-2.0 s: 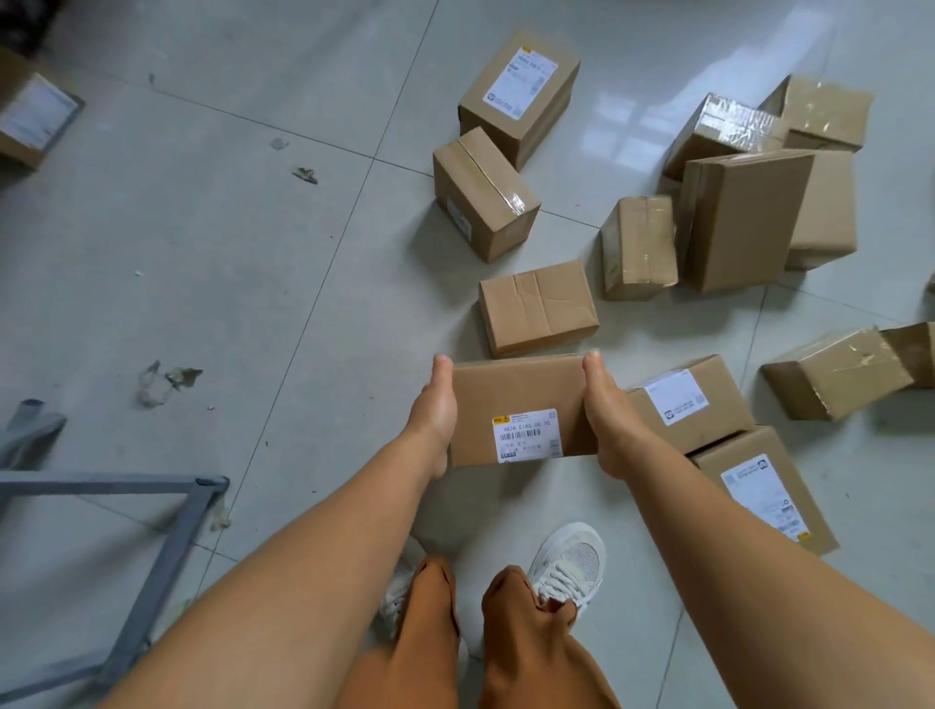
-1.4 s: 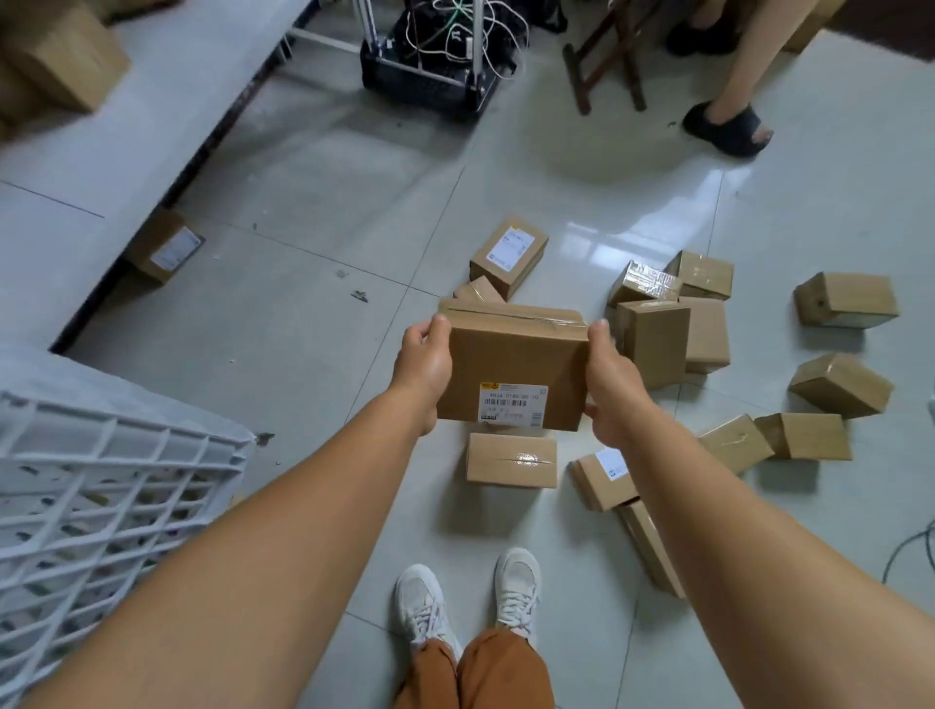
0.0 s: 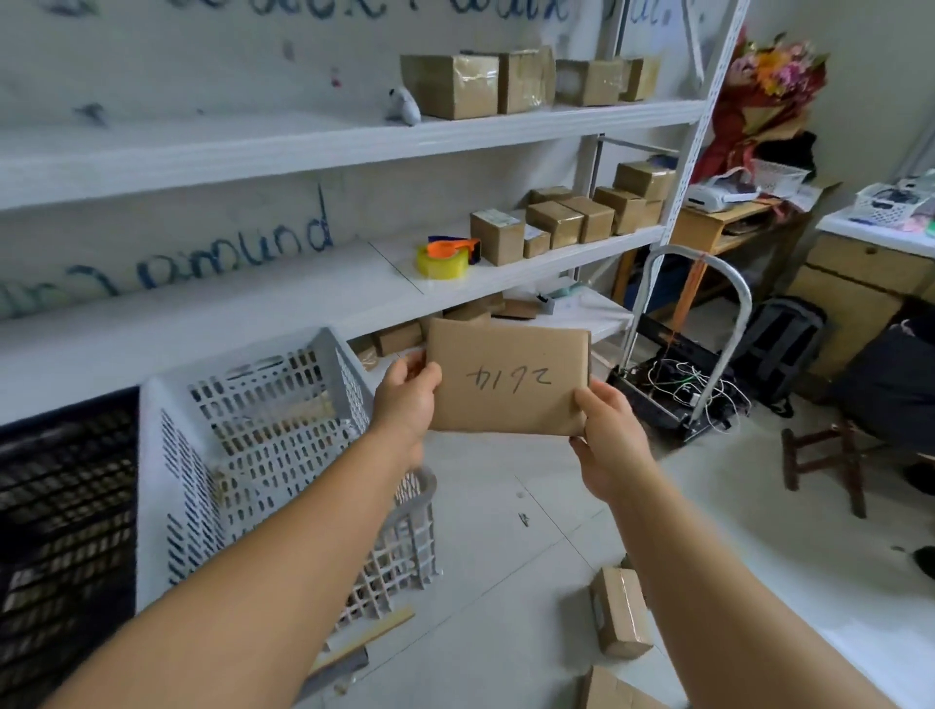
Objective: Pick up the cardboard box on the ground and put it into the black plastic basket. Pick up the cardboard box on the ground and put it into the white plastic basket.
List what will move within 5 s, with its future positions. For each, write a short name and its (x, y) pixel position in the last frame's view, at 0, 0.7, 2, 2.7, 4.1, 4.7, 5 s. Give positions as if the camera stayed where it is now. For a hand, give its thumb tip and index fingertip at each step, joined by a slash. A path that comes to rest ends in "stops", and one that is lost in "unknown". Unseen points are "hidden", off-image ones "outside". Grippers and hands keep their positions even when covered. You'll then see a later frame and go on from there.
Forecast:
cardboard box marked 2614: (507, 379) (96, 376) (14, 509) (40, 527) outside hidden hidden
left hand: (436, 364)/(436, 349) outside/(6, 363) outside (2, 559)/(10, 579) (136, 468)/(177, 476) (501, 583)/(504, 608) (595, 634)/(595, 649)
right hand: (573, 397)/(572, 380) (213, 373)/(227, 358) (88, 501)/(113, 492) (100, 522)/(110, 516) (235, 470)/(244, 473) (605, 647)/(571, 655) outside

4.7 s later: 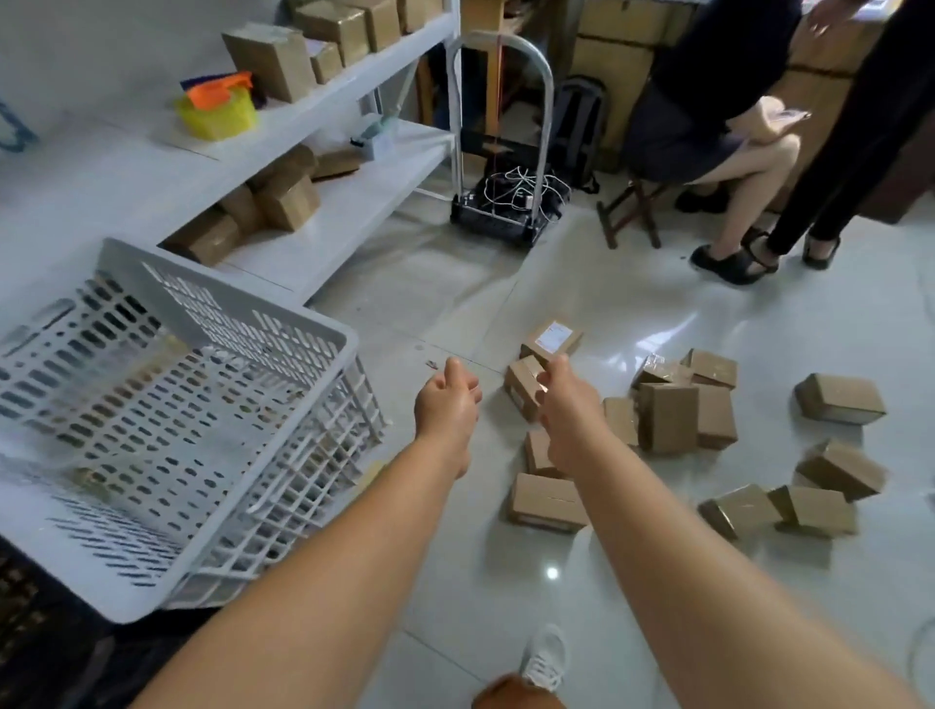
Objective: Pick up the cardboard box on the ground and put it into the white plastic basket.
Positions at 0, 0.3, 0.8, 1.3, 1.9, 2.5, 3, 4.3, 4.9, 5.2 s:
taped cardboard box with shipping label: (548, 501) (548, 501) (548, 501) (548, 501) (554, 491) (587, 396) (585, 322) (145, 302) (115, 357) (145, 371)
left hand: (459, 368)/(471, 382) (539, 376)/(541, 391) (538, 419)/(535, 435) (520, 457)/(512, 465) (517, 456)/(518, 472) (533, 359)/(538, 382) (510, 274)/(517, 305) outside (5, 386)/outside (36, 386)/(3, 409)
right hand: (555, 368)/(533, 391) (639, 386)/(617, 393) (636, 439)/(619, 448) (599, 475)/(591, 485) (597, 471)/(590, 483) (653, 380)/(637, 395) (673, 271)/(649, 307) (256, 249)/(242, 282) (103, 295)/(158, 299) (134, 320)/(149, 314)

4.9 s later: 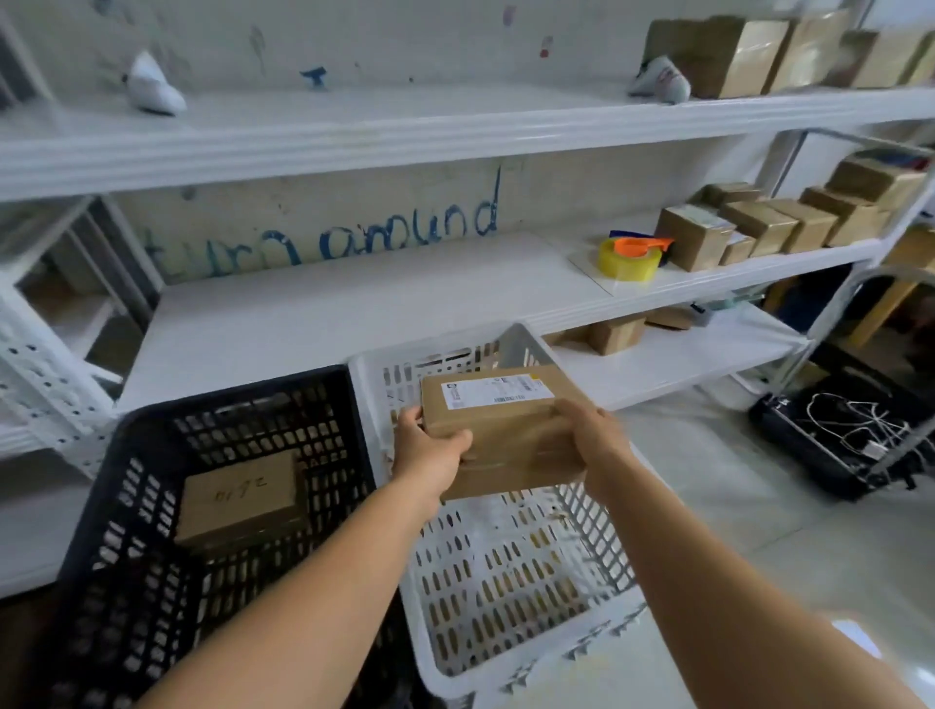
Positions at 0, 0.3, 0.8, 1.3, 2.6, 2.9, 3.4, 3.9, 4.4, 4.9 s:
taped cardboard box with shipping label: (504, 428) (486, 430) (449, 438) (427, 436) stops
left hand: (469, 430)/(425, 404) (445, 414)/(416, 414) (436, 445)/(416, 417) (416, 446)/(408, 409) (812, 589)/(776, 561) outside outside outside outside outside
right hand: (554, 399)/(569, 411) (521, 402)/(527, 400) (488, 423)/(491, 409) (471, 418)/(476, 404) (929, 635)/(887, 621) outside outside outside outside outside

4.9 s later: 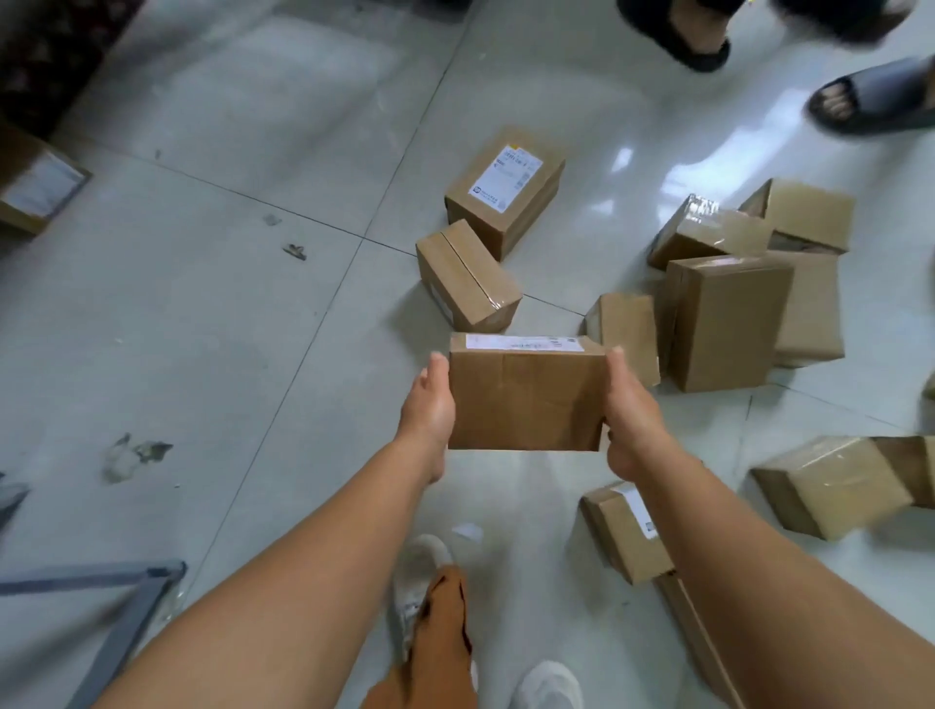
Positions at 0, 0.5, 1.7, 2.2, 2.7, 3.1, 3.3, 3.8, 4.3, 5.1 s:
creased cardboard box with tape: (526, 392) (601, 282) hidden hidden hidden outside outside outside stops
left hand: (435, 348)/(455, 369) (290, 26)/(418, 191) unknown
right hand: (610, 343)/(582, 365) outside/(915, 158) unknown

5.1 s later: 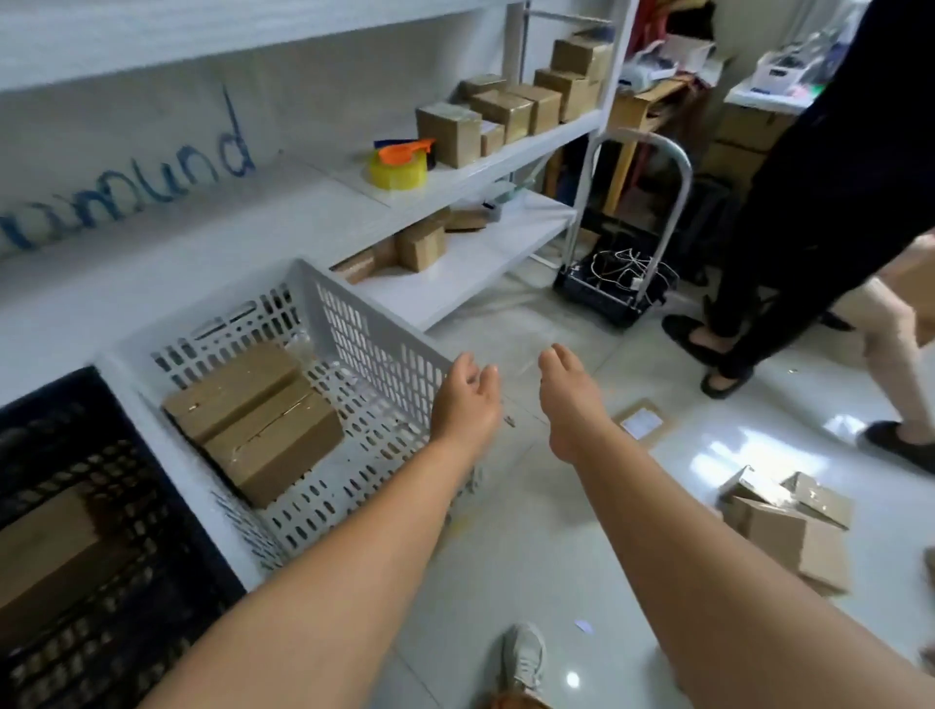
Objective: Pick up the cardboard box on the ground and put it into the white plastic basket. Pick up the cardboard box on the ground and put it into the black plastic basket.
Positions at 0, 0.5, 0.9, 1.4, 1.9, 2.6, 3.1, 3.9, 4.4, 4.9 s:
cardboard box marked 2617: (701, 662) (701, 662) (701, 662) (701, 662) (701, 662) (712, 645) (777, 548) (810, 388) (651, 300) (272, 363)
left hand: (493, 363)/(472, 347) (756, 459)/(740, 453) (902, 538)/(854, 522) (809, 581)/(775, 584) (711, 593)/(687, 597) (695, 587)/(696, 605) (763, 511)/(750, 501) (782, 377)/(765, 367) (608, 297)/(586, 282) (99, 422)/(90, 394)
right hand: (552, 353)/(558, 341) (851, 492)/(827, 482) outside outside/(930, 666) (796, 629)/(798, 635) (776, 620)/(769, 628) (873, 546)/(854, 547) (918, 416)/(893, 392) (758, 305)/(737, 281) (387, 347)/(362, 321)

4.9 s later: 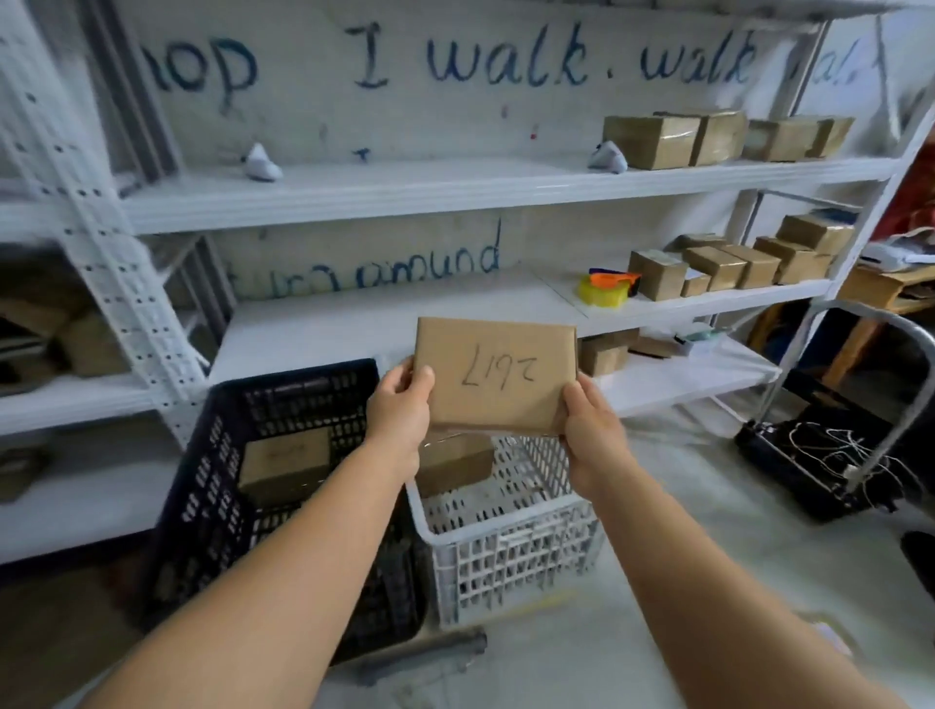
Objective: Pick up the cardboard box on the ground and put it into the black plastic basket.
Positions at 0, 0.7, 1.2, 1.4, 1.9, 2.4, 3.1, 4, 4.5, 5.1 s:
cardboard box marked 2617: (494, 376) (293, 455) (299, 492) (299, 503) (286, 506) (284, 510) (284, 510) hidden hidden hidden
left hand: (424, 366)/(418, 356) (232, 463)/(214, 451) (257, 495)/(238, 494) (259, 502)/(231, 506) (279, 512)/(246, 518) (279, 465)/(275, 473) (475, 457)/(486, 461) outside outside outside
right hand: (565, 384)/(554, 368) (350, 443)/(350, 446) (324, 488)/(339, 488) (338, 493)/(342, 493) (321, 502)/(326, 495) (320, 453)/(329, 455) (536, 474)/(523, 481) outside outside outside

